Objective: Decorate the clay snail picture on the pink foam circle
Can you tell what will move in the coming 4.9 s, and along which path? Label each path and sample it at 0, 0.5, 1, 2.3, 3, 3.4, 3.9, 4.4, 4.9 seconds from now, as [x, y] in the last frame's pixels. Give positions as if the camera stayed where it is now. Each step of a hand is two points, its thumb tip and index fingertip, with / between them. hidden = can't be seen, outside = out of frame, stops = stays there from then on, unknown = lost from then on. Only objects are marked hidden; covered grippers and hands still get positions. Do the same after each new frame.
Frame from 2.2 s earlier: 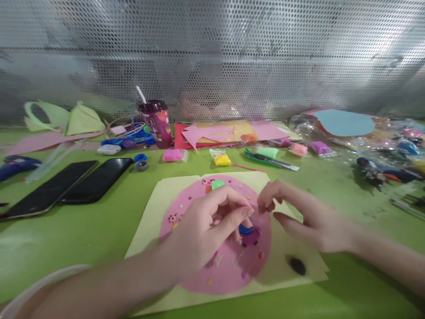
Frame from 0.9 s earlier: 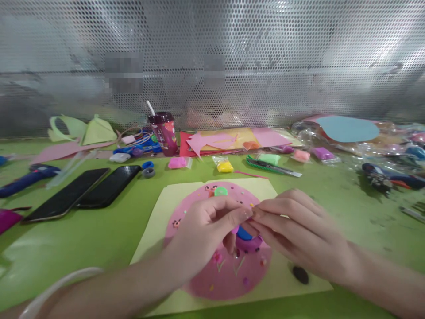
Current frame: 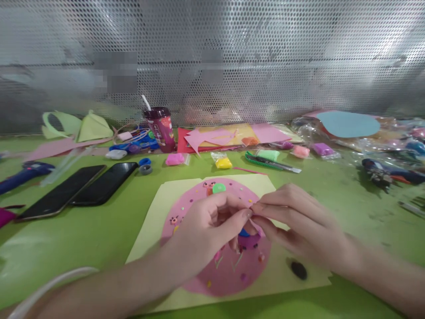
small strip of purple clay: [254, 222] [245, 207] [231, 209] [236, 205] [237, 203] [238, 205] [236, 202] hidden hidden
tiny bit of purple clay: hidden [255, 206] [259, 199] [258, 199] [254, 209] [257, 211] [256, 210] [256, 229] [259, 230]
left hand: [250, 211]/[254, 214] [246, 204]/[247, 211] [240, 193]/[246, 200] [247, 209]/[238, 206] [248, 203]/[249, 195] [240, 206]/[252, 192] [242, 209]/[252, 197] [239, 200]/[250, 190] [242, 203]/[254, 195]
right hand: [259, 216]/[256, 216] [263, 209]/[258, 212] [266, 198]/[262, 202] [266, 198]/[260, 203] [263, 215]/[258, 217] [263, 213]/[258, 216] [264, 212]/[260, 215] [264, 223]/[260, 234] [267, 225]/[266, 237]

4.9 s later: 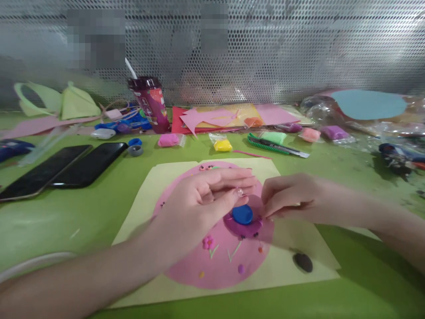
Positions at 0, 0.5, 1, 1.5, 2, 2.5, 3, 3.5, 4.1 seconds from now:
left hand: [244, 188]/[259, 180] [245, 194]/[261, 183] [247, 195]/[261, 185] [247, 198]/[263, 188] [247, 196]/[261, 189] [245, 198]/[262, 191] [245, 201]/[262, 192] stops
right hand: [271, 214]/[268, 226] [272, 213]/[269, 229] [274, 214]/[269, 231] [272, 213]/[263, 229] [264, 210]/[256, 220] [273, 212]/[264, 223] [272, 213]/[261, 228] [271, 212]/[256, 223] [271, 214]/[255, 223]

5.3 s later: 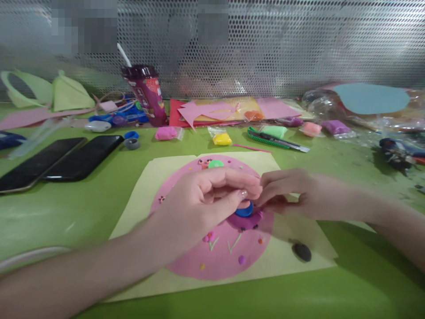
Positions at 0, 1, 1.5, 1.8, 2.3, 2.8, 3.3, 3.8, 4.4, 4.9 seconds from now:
small strip of purple clay: hidden hidden hidden hidden hidden hidden [256, 193] [258, 206] [257, 209] [256, 209]
left hand: [245, 194]/[263, 193] [244, 195]/[262, 190] [247, 195]/[263, 192] [246, 193]/[262, 189] [254, 185]/[258, 174] [258, 188]/[255, 169] [262, 193]/[264, 173] [269, 208]/[263, 174] [269, 218]/[262, 175] [266, 218]/[262, 174]
right hand: [269, 204]/[254, 213] [270, 206]/[253, 213] [270, 215]/[256, 214] [266, 213]/[255, 214] [262, 196]/[270, 192] [261, 202]/[255, 209] [273, 192]/[260, 198] [266, 204]/[254, 204] [263, 202]/[260, 211] [262, 205]/[256, 213]

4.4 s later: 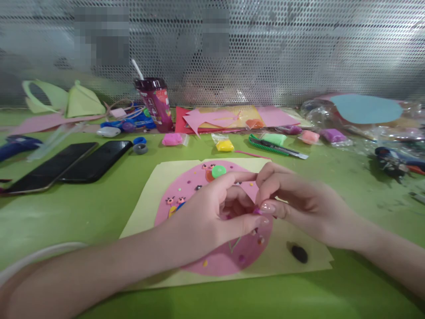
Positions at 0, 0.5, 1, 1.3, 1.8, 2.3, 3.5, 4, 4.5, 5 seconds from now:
right hand: [262, 204]/[260, 212] [261, 206]/[256, 214] [261, 206]/[254, 211] [260, 209]/[256, 212] [261, 209]/[258, 214] [263, 211]/[258, 213] [260, 202]/[261, 209] [262, 199]/[264, 200] [262, 209]/[256, 214] [260, 204]/[254, 210]

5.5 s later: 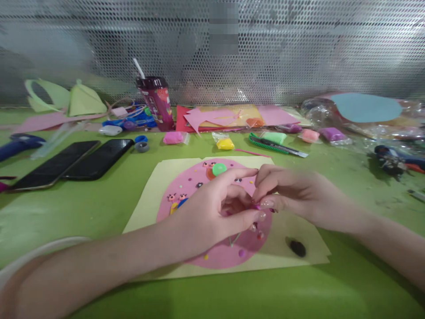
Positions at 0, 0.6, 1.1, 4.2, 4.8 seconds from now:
left hand: [263, 214]/[260, 174] [262, 214]/[261, 174] [262, 214]/[259, 174] [250, 193]/[254, 193] [252, 193]/[253, 193]
right hand: [262, 201]/[256, 206] [262, 199]/[260, 203] [261, 202]/[268, 202] [294, 201]/[259, 204] [297, 195]/[261, 197]

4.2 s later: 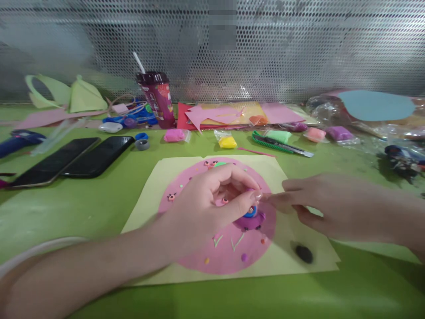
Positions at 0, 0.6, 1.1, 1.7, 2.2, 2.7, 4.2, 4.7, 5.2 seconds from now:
right hand: [299, 203]/[263, 205] [303, 197]/[265, 198] [302, 202]/[266, 204] [294, 194]/[265, 196] [277, 201]/[267, 206] [266, 204]/[262, 211] [274, 207]/[276, 213] [287, 197]/[268, 198] [269, 195]/[270, 198]

